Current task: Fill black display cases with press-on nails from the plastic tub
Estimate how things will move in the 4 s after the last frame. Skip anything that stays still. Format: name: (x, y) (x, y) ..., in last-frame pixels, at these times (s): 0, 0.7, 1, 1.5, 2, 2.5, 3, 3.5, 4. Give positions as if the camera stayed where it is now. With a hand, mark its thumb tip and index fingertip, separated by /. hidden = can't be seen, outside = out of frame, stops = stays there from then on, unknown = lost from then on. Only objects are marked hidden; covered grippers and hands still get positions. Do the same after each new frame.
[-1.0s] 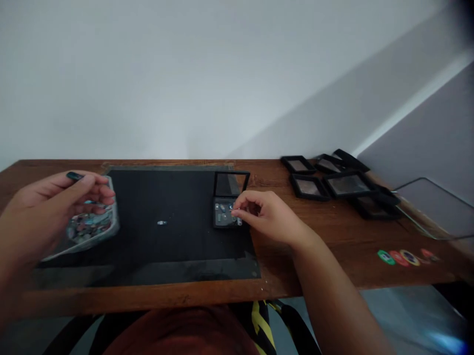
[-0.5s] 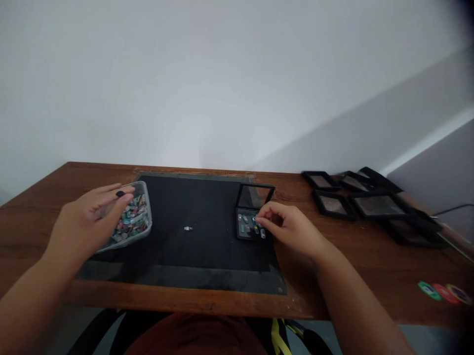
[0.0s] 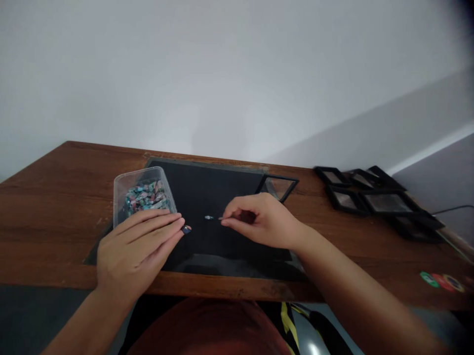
dark teal press-on nail: (187, 230) (205, 229) (228, 224) (234, 224) (229, 225) (227, 227) (229, 230) (231, 238) (232, 244)
small dark press-on nail: (221, 218) (208, 218) (219, 217) (238, 216) (232, 218) (231, 220) (232, 223) hidden hidden
left hand: (177, 227)/(185, 224) (190, 228)/(200, 230) (216, 226)/(229, 231) (222, 223)/(236, 229) (221, 222)/(227, 230) (222, 225)/(225, 233) (222, 230)/(224, 237) (226, 238)/(229, 241) (226, 239)/(234, 238)
right hand: (224, 223)/(226, 222) (208, 216)/(207, 213) (231, 237)/(224, 229) (240, 230)/(234, 222) (235, 227)/(229, 224) (234, 230)/(230, 226) (234, 231)/(233, 230) (238, 239)/(237, 235) (237, 240)/(237, 238)

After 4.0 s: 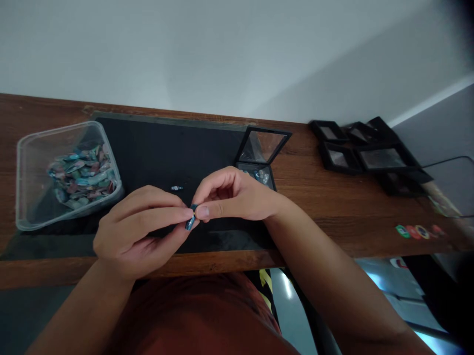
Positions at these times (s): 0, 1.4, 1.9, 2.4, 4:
dark teal press-on nail: (190, 222) (185, 221) hidden hidden (226, 220)
right hand: (197, 217)/(195, 215) (191, 218)/(190, 212) (182, 213)/(177, 196) (281, 97)/(277, 110) (234, 223)/(225, 213)

